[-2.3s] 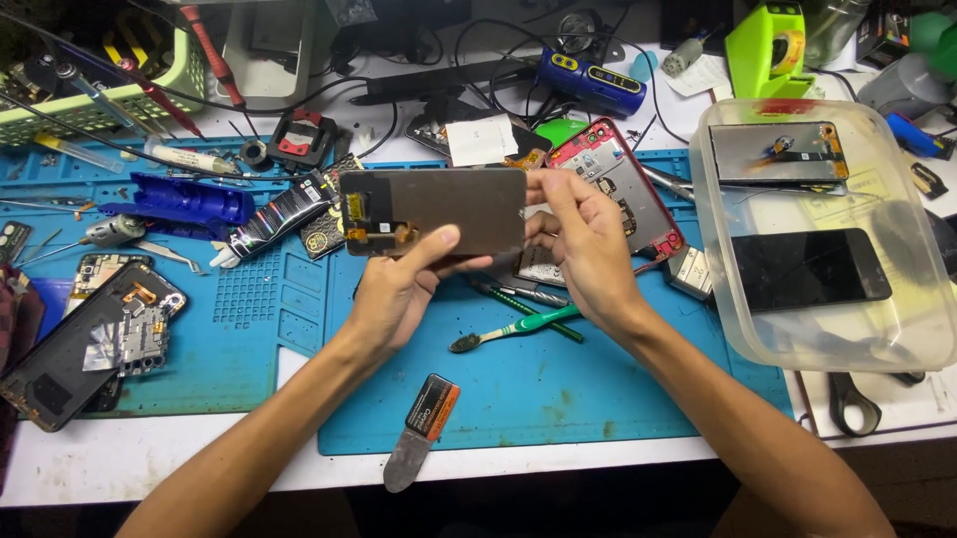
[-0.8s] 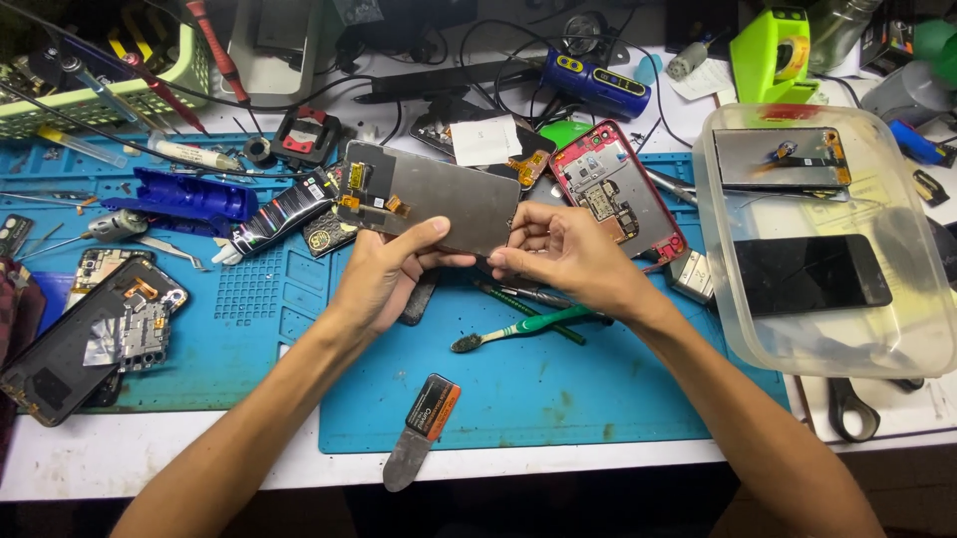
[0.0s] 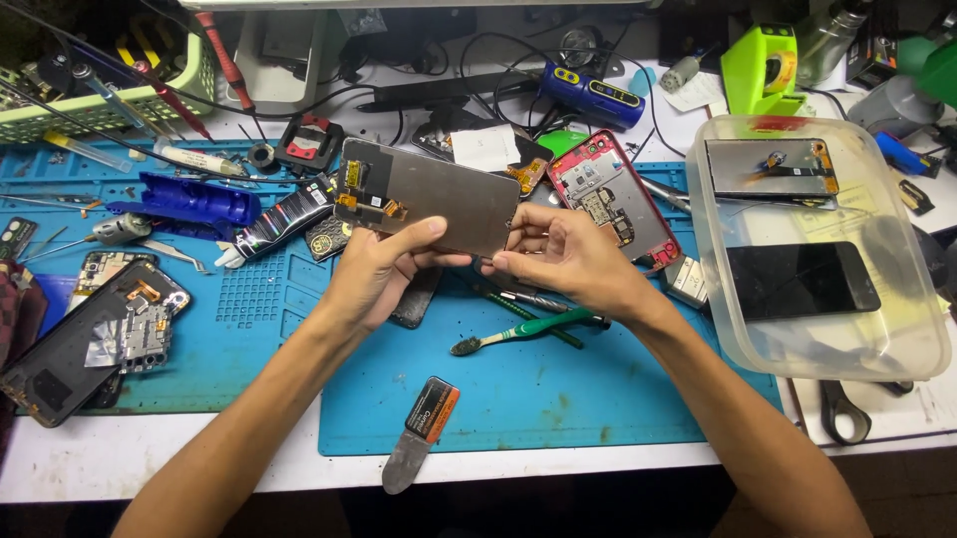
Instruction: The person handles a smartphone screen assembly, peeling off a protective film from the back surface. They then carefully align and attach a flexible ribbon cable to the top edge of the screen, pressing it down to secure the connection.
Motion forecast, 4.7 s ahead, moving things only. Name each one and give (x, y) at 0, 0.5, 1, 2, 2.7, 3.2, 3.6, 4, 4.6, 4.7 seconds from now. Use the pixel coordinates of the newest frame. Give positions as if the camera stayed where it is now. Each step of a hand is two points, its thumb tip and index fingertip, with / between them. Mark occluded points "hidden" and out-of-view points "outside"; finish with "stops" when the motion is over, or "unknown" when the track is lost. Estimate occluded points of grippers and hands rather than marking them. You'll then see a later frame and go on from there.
smartphone screen assembly with orange ribbon cable: (429, 199) (433, 203) (434, 203) (428, 199) (407, 192) (435, 240) (439, 241) (452, 257) (452, 259) (460, 270)
left hand: (442, 227)/(444, 201) (443, 233)/(444, 208) (454, 232)/(456, 209) (443, 233)/(441, 215) (416, 227)/(412, 196) (453, 235)/(449, 208) (463, 229)/(455, 211) (484, 250)/(477, 228) (490, 250)/(481, 232) (492, 261)/(482, 238)
right hand: (484, 267)/(490, 250) (487, 267)/(497, 254) (479, 269)/(482, 245) (500, 254)/(504, 267) (515, 241)/(513, 247) (513, 230)/(502, 224) (488, 261)/(481, 255) (486, 275)/(496, 273) (520, 230)/(525, 272) (517, 211)/(522, 243)

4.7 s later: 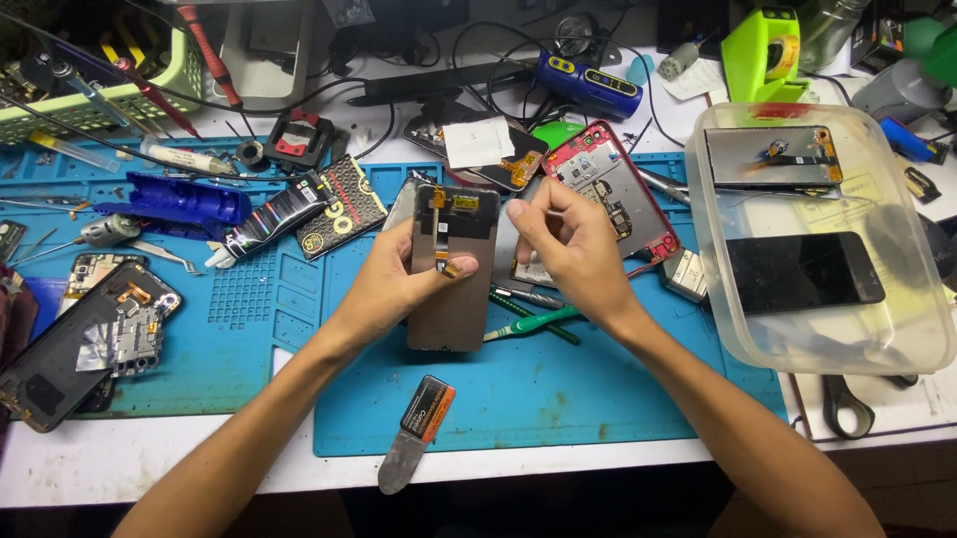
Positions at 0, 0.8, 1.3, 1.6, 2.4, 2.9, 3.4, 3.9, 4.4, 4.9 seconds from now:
smartphone screen assembly with orange ribbon cable: (453, 269) (466, 298) (453, 288) (447, 288) (444, 293) (444, 295) (441, 291) (444, 291) stops
left hand: (485, 259)/(476, 236) (493, 300)/(498, 272) (484, 280)/(487, 248) (476, 283)/(483, 249) (481, 291)/(494, 260) (480, 297)/(492, 269) (479, 287)/(488, 259) (485, 289)/(492, 259) (474, 296)/(481, 270) (471, 302)/(482, 266)
right hand: (511, 207)/(516, 240) (488, 221)/(499, 245) (491, 223)/(484, 225) (498, 226)/(485, 225) (491, 240)/(484, 236) (500, 239)/(487, 239) (501, 231)/(495, 226) (509, 226)/(510, 229) (551, 183)/(547, 232) (510, 236)/(483, 227)

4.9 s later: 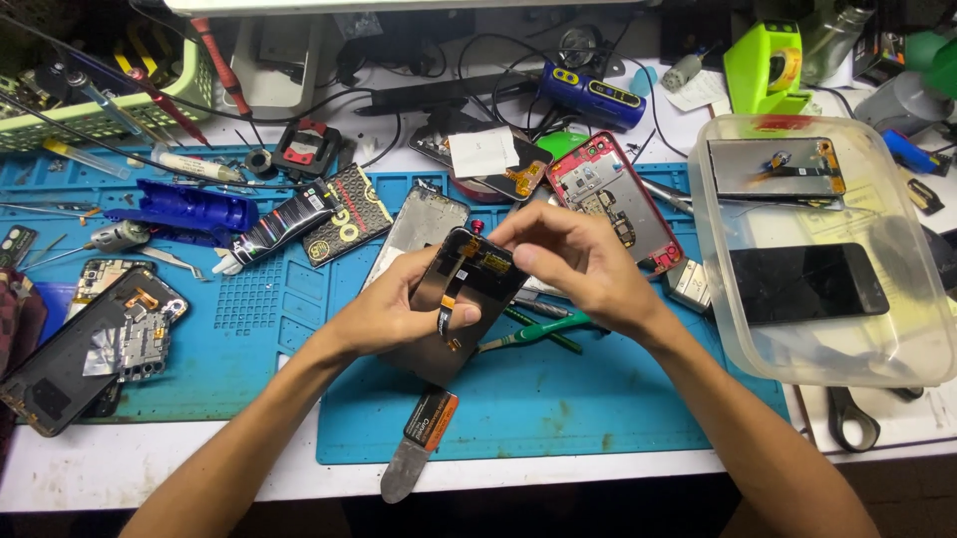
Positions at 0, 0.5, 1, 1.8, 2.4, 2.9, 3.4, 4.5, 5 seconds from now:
smartphone screen assembly with orange ribbon cable: (455, 305) (467, 327) (452, 288) (472, 285) (478, 287) (483, 295) (480, 304) (449, 318) (457, 319)
left hand: (476, 312)/(487, 276) (491, 330)/(507, 303) (478, 278)/(475, 250) (449, 256)/(482, 228) (456, 243)/(482, 252) (466, 258)/(491, 267) (457, 268)/(477, 276) (477, 260)/(476, 294) (489, 275)/(487, 292)
right hand: (515, 247)/(488, 237) (486, 251)/(509, 278) (516, 217)/(502, 233) (506, 226)/(497, 232) (483, 279)/(469, 251) (498, 264)/(481, 251) (503, 248)/(495, 240) (492, 249)/(494, 243) (499, 231)/(493, 231)

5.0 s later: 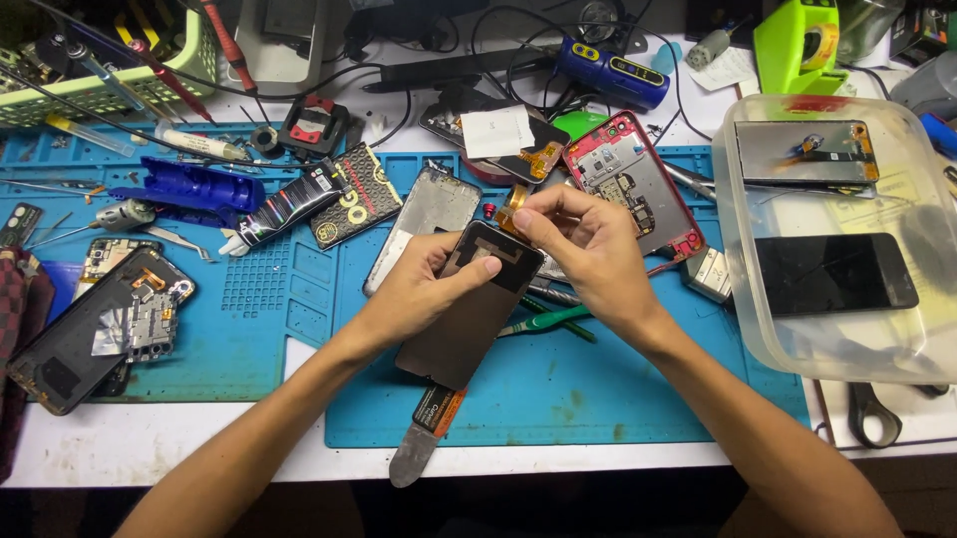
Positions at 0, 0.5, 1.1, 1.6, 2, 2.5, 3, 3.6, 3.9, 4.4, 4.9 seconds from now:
left hand: (501, 260)/(499, 277) (497, 264)/(495, 280) (482, 253)/(486, 276) (483, 254)/(487, 276) (482, 253)/(484, 276) (461, 249)/(474, 269) (463, 245)/(479, 269) (469, 239)/(487, 269) (472, 238)/(493, 270) (467, 239)/(481, 277) (476, 240)/(490, 268)
right hand: (514, 215)/(507, 215) (514, 219)/(513, 216) (514, 221)/(514, 216) (513, 230)/(511, 230) (507, 236)/(504, 233) (500, 255)/(502, 247) (500, 261)/(486, 250) (497, 255)/(482, 241) (502, 257)/(488, 244) stops

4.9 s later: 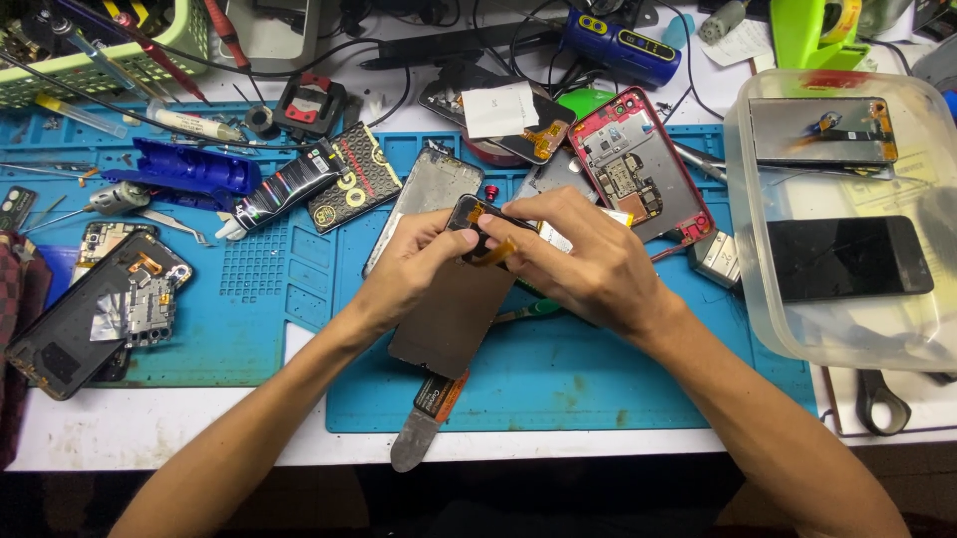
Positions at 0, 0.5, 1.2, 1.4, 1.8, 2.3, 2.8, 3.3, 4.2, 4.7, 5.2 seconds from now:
left hand: (481, 223)/(494, 252) (470, 246)/(483, 258) (494, 229)/(504, 255) (494, 235)/(504, 257) (490, 258)/(503, 269) (492, 248)/(506, 254) (483, 223)/(499, 250) (467, 214)/(499, 256) (464, 214)/(503, 255) (459, 216)/(494, 255) (454, 225)/(486, 260)
right hand: (508, 248)/(488, 228) (503, 244)/(484, 228) (501, 237)/(496, 204) (518, 218)/(514, 202) (516, 233)/(517, 221) (516, 217)/(517, 216) (506, 220)/(509, 208) (505, 225)/(509, 219) (510, 208)/(502, 199) (515, 210)/(507, 200) (514, 216)/(507, 203)

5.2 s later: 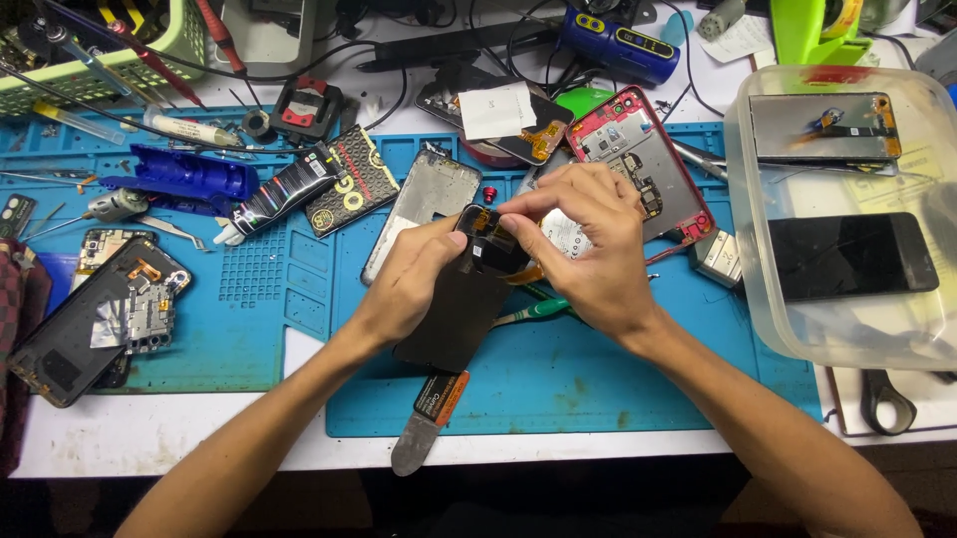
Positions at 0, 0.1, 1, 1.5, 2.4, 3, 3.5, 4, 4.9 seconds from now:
smartphone screen assembly with orange ribbon cable: (459, 290) (460, 290) (459, 289) (452, 286) (477, 286) (496, 283) (501, 272) (490, 289) (489, 284)
left hand: (449, 229)/(483, 263) (450, 228)/(485, 263) (451, 227)/(488, 258) (453, 227)/(465, 261) (468, 228)/(505, 228) (484, 241)/(511, 211) (492, 245)/(514, 203) (480, 232)/(483, 247) (458, 201)/(447, 236)
right hand: (509, 219)/(501, 206) (509, 220)/(502, 209) (508, 222)/(498, 213) (515, 216)/(491, 221) (501, 228)/(498, 216) (503, 220)/(496, 208) (505, 219)/(505, 198) (496, 224)/(484, 229) (494, 255)/(479, 256)

